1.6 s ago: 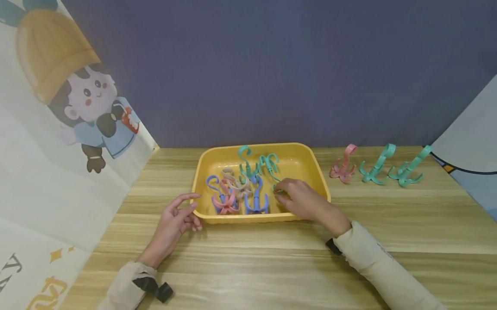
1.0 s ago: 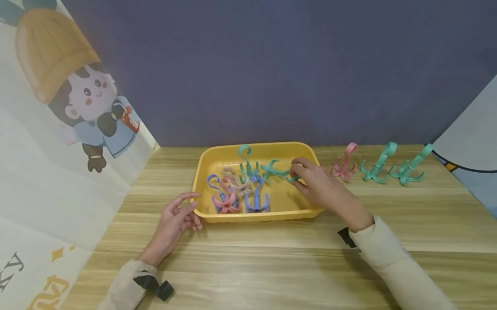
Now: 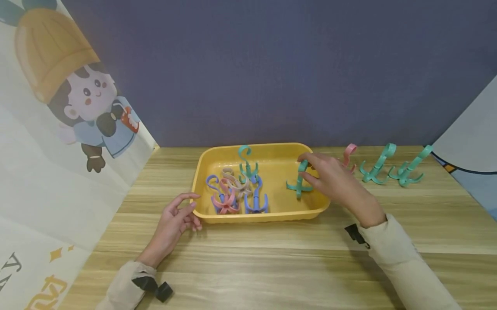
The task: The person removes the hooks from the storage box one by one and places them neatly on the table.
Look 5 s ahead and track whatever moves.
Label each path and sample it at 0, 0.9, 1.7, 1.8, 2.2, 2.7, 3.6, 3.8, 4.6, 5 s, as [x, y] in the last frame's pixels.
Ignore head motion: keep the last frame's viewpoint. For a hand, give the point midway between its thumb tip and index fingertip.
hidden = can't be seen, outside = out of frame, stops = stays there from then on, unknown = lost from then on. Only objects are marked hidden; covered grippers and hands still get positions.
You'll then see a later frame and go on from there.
green plastic four-prong hook: [301, 181] [299, 188] [316, 173] [320, 171] [338, 169] [349, 179] [355, 190] stops
right hand: [301, 169] [305, 179] [325, 167] [332, 165] [347, 159] [358, 164] [361, 173] [364, 172] [362, 171] [363, 167]

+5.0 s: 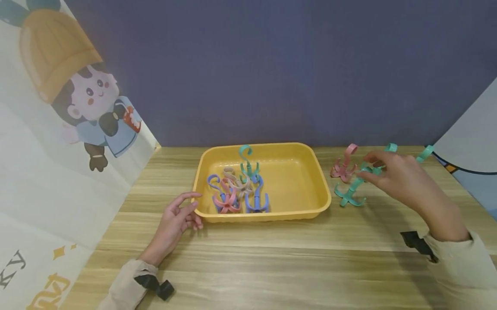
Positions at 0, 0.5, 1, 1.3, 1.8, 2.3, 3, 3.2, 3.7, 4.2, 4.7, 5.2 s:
blue plastic four-prong hook: [257, 196] [257, 196] [257, 196] [257, 196] [257, 196] [257, 196] [257, 196] [257, 194] [265, 193] [278, 192] [289, 186] [307, 182]
right hand: [364, 167] [335, 175] [314, 166] [301, 159] [269, 166] [257, 177] [258, 180] [258, 177] [262, 175] [275, 173] [294, 172] [317, 168]

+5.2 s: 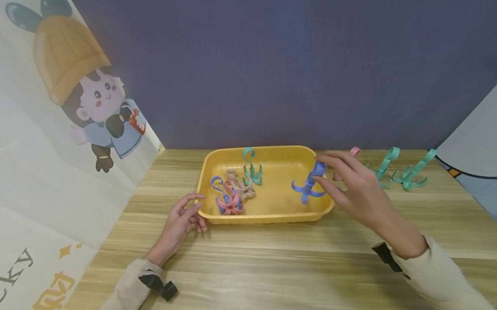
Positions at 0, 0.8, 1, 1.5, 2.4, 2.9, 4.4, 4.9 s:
blue plastic four-prong hook: [311, 183] [370, 165] [386, 163] [414, 160] [394, 191] [392, 192] [389, 190] [389, 190]
right hand: [320, 170] [393, 146] [413, 141] [441, 130] [404, 173] [405, 175] [349, 163] [291, 156]

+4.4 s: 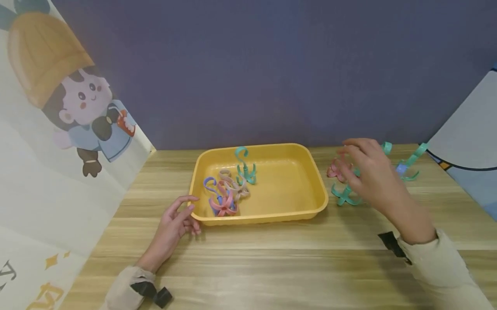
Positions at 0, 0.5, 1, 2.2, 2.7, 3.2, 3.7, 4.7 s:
green plastic four-prong hook: [245, 167] [245, 167] [245, 167] [246, 170] [246, 168] [254, 164] [264, 163] [290, 169]
right hand: [343, 160] [284, 155] [249, 150] [236, 156] [240, 157] [249, 150] [261, 151] [292, 156]

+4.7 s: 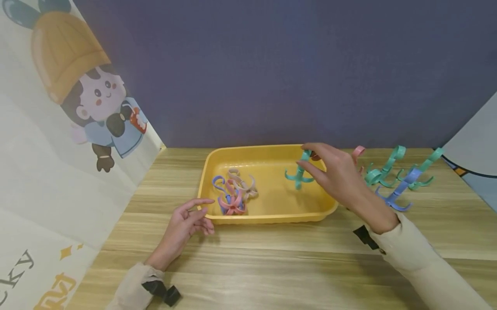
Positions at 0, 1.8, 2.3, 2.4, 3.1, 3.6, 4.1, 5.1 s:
green plastic four-prong hook: [301, 170] [423, 156] [428, 172] [429, 174] [433, 188] [437, 192] stops
right hand: [303, 157] [446, 128] unknown

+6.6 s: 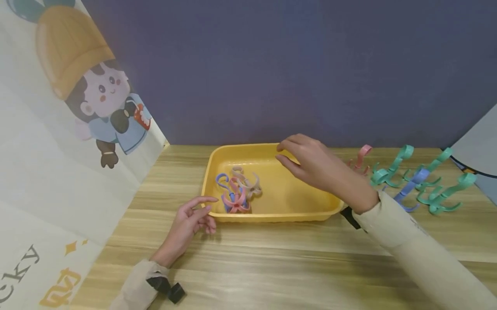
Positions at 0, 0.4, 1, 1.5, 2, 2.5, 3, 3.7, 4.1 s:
beige plastic four-prong hook: [248, 183] [248, 183] [248, 183] [248, 183] [248, 185] [254, 180] [265, 171] [279, 175] [281, 178]
right hand: [280, 157] [259, 150] [236, 160] [229, 170] [230, 172] [236, 160] [251, 153] [276, 161] [283, 165]

